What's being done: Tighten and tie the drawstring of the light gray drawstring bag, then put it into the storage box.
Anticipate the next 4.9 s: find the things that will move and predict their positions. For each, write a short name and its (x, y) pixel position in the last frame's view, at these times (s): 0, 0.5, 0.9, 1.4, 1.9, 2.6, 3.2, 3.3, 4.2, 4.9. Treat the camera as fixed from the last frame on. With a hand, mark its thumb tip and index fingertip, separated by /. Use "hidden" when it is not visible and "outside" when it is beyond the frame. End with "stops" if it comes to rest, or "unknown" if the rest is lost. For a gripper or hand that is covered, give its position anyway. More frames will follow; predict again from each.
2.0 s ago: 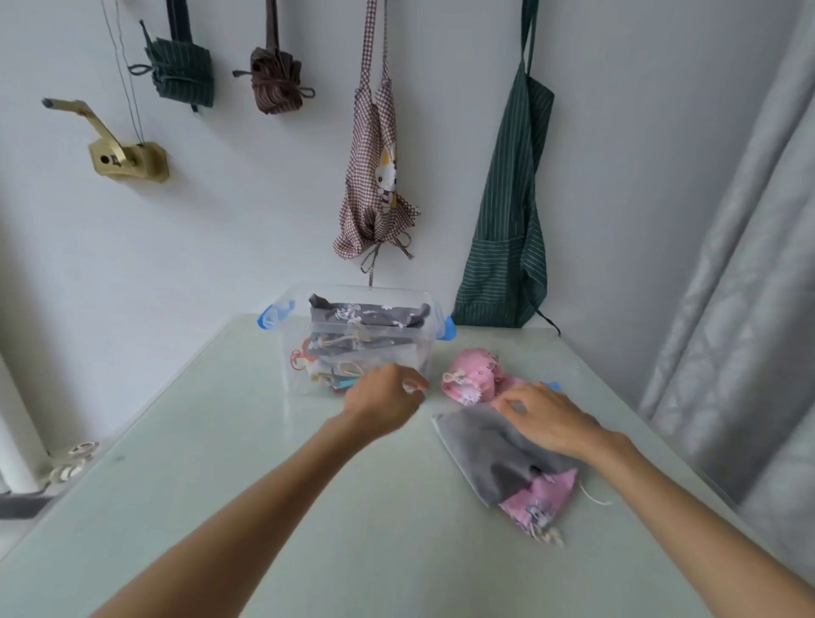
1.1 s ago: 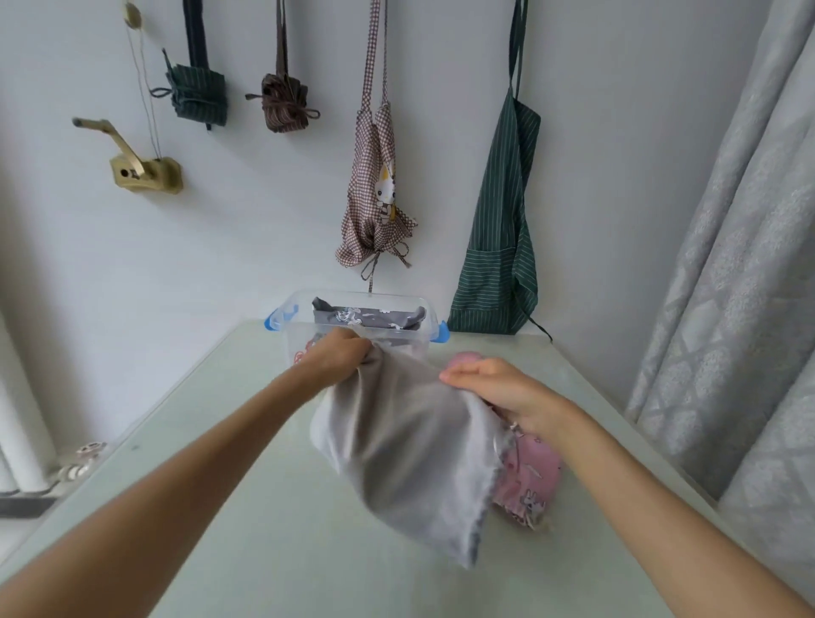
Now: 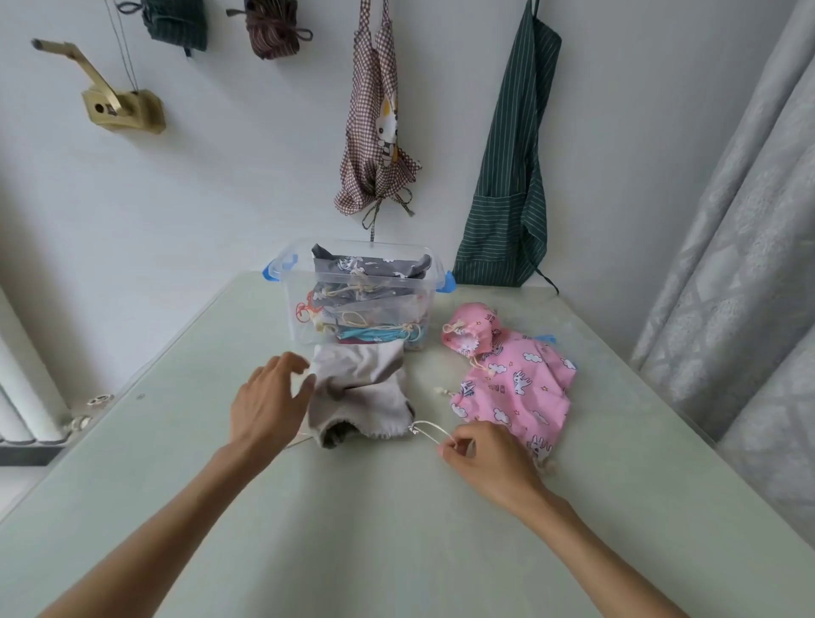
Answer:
light gray drawstring bag: (360, 392) (355, 395) (360, 398) (360, 402) (361, 409) (360, 413) (373, 387) (375, 378) (373, 409) (372, 409)
left hand: (317, 374)/(308, 363) (312, 441)/(308, 443) (216, 446)/(208, 446) (336, 453)/(328, 431) (331, 466)/(310, 471) (336, 472)/(318, 514) (333, 348)/(352, 346) (335, 333)/(353, 329) (418, 381)/(422, 395) (415, 366)/(420, 392)
right hand: (442, 441)/(449, 455) (401, 429)/(428, 458) (512, 430)/(533, 465) (404, 457)/(418, 432) (396, 457)/(407, 467) (385, 473)/(399, 487) (406, 373)/(399, 402) (407, 361)/(402, 389) (429, 342)/(440, 377) (419, 399)/(410, 388)

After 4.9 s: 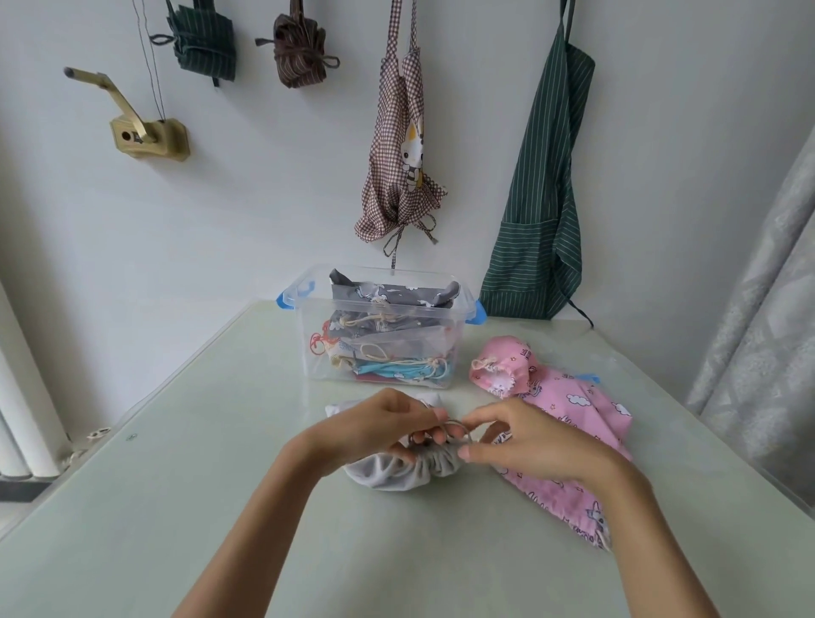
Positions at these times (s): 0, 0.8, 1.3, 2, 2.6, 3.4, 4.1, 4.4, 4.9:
light gray drawstring bag: (397, 464) (384, 445) (396, 443) (397, 435) (395, 431) (401, 448) (391, 448) stops
left hand: (450, 411)/(458, 445) (427, 424)/(432, 407) (408, 392)/(409, 384) (409, 382)/(412, 375) (370, 358)/(394, 361) (369, 366)/(394, 377) (339, 402)/(329, 405) (370, 399)/(370, 415) (383, 379)/(369, 420)
right hand: (454, 452)/(442, 436) (429, 427)/(420, 404) (422, 394)/(414, 415) (477, 366)/(473, 374) (488, 398)/(484, 383) (454, 406)/(443, 395) (447, 461)/(456, 456) (445, 456)/(445, 447) (437, 423)/(442, 426)

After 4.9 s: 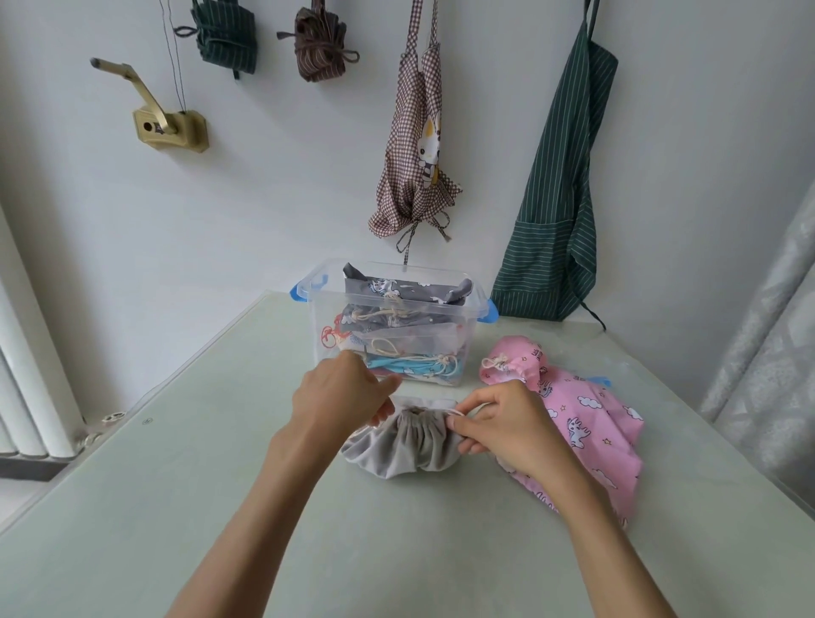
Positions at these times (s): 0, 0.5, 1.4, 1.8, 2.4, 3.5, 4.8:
light gray drawstring bag: (404, 441) (401, 435) (400, 413) (409, 434) (417, 461) (410, 457) (406, 441)
left hand: (395, 373)/(380, 414) (413, 367)/(417, 376) (399, 343)/(418, 349) (426, 375)/(442, 384) (475, 482)/(466, 513) (439, 398)/(443, 430) (430, 412)/(422, 401)
right hand: (448, 419)/(453, 422) (447, 411)/(444, 418) (447, 410)/(444, 424) (439, 452)/(447, 472) (455, 370)/(440, 398) (456, 410)/(451, 420) (426, 411)/(423, 416)

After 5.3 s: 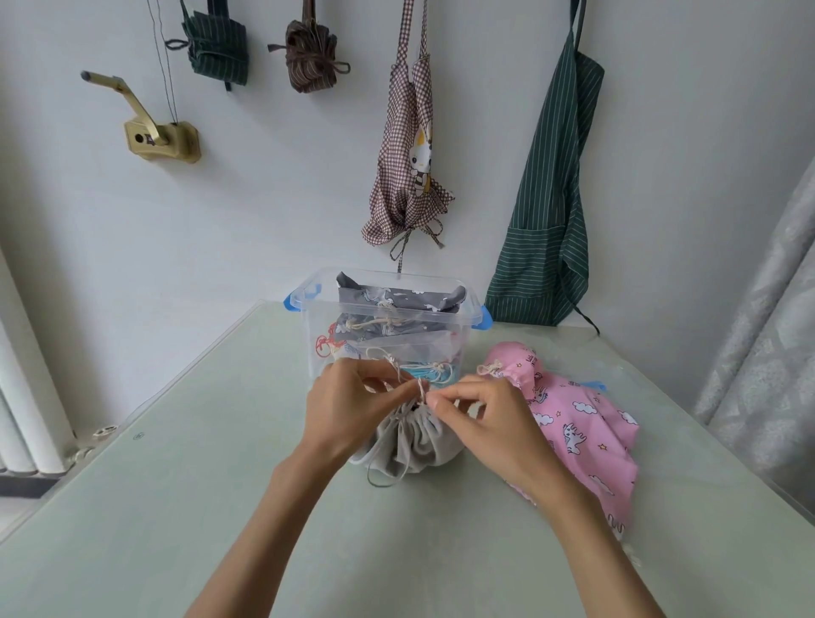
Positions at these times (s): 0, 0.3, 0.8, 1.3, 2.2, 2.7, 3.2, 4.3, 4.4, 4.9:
light gray drawstring bag: (410, 440) (414, 439) (410, 421) (426, 434) (399, 448) (403, 344) (418, 268) (408, 293) (408, 297) (399, 295)
left hand: (428, 380)/(410, 393) (432, 381)/(419, 389) (404, 367)/(399, 371) (419, 384)/(409, 396) (364, 483)/(376, 402) (369, 343)/(365, 346) (383, 260)/(374, 266) (392, 307)/(377, 293) (391, 302)/(379, 291) (498, 426)/(518, 411)
right hand: (427, 397)/(419, 400) (429, 395)/(415, 389) (473, 383)/(467, 384) (489, 378)/(501, 424) (422, 455)/(433, 399) (444, 336)/(435, 310) (447, 264)/(434, 227) (434, 296)/(443, 316) (430, 298)/(431, 319) (575, 445)/(557, 436)

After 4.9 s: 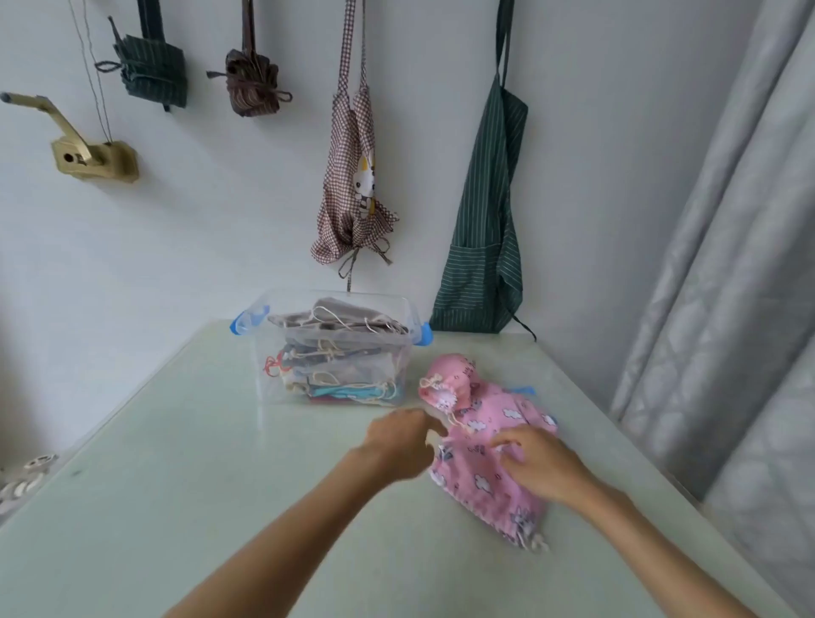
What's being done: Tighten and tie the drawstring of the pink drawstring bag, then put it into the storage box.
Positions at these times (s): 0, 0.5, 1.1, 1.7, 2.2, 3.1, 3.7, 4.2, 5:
large pink cartoon-print drawstring bag: (494, 456) (492, 489) (448, 503) (479, 525) (481, 503) (482, 497) (480, 511) (484, 496) (418, 389)
left hand: (432, 439)/(451, 423) (443, 547)/(433, 541) (354, 565)/(349, 518) (374, 558)/(357, 554) (338, 573)/(339, 506) (405, 548)/(408, 564) (408, 597)/(407, 593) (406, 507)/(423, 510) (343, 304)/(351, 306)
right hand: (499, 450)/(486, 443) (495, 563)/(478, 530) (475, 599)/(497, 557) outside (606, 588)/(608, 563) (488, 580)/(501, 601) (468, 604)/(478, 616) (484, 557)/(492, 525) (429, 310)/(430, 344)

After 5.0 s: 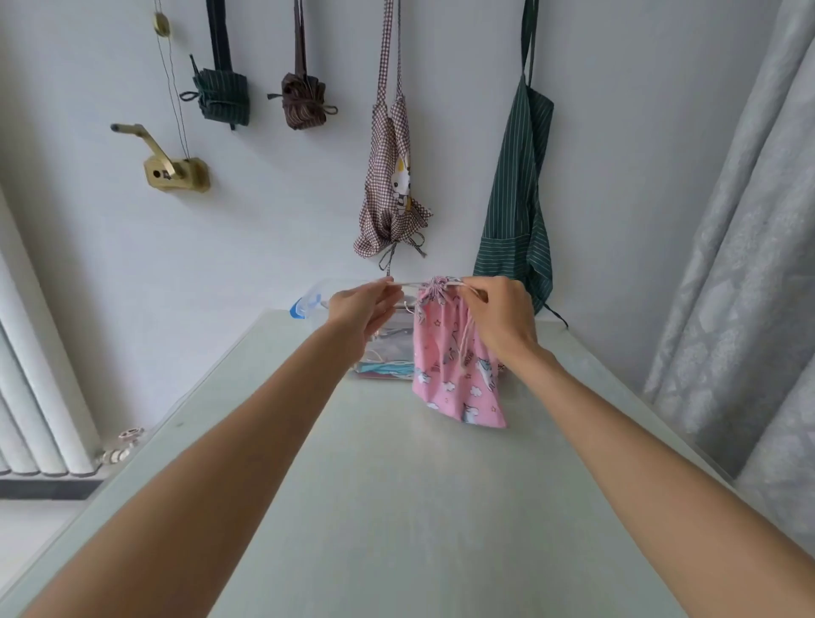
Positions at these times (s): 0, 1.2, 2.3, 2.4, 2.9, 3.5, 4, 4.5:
large pink cartoon-print drawstring bag: (452, 357) (414, 428) (428, 445) (424, 448) (417, 425) (424, 418) (422, 422) (417, 432)
left hand: (389, 283)/(395, 284) (397, 359)/(407, 364) (445, 394)/(448, 419) (439, 395)/(446, 415) (428, 387)/(431, 381) (420, 385)/(426, 376) (434, 377)/(431, 374) (424, 395)/(434, 389)
right hand: (460, 287)/(462, 315) (450, 405)/(456, 426) (445, 409)/(445, 413) (458, 395)/(459, 405) (445, 393)/(436, 401) (436, 389)/(425, 384) (431, 387)/(416, 387) (423, 401)/(414, 402)

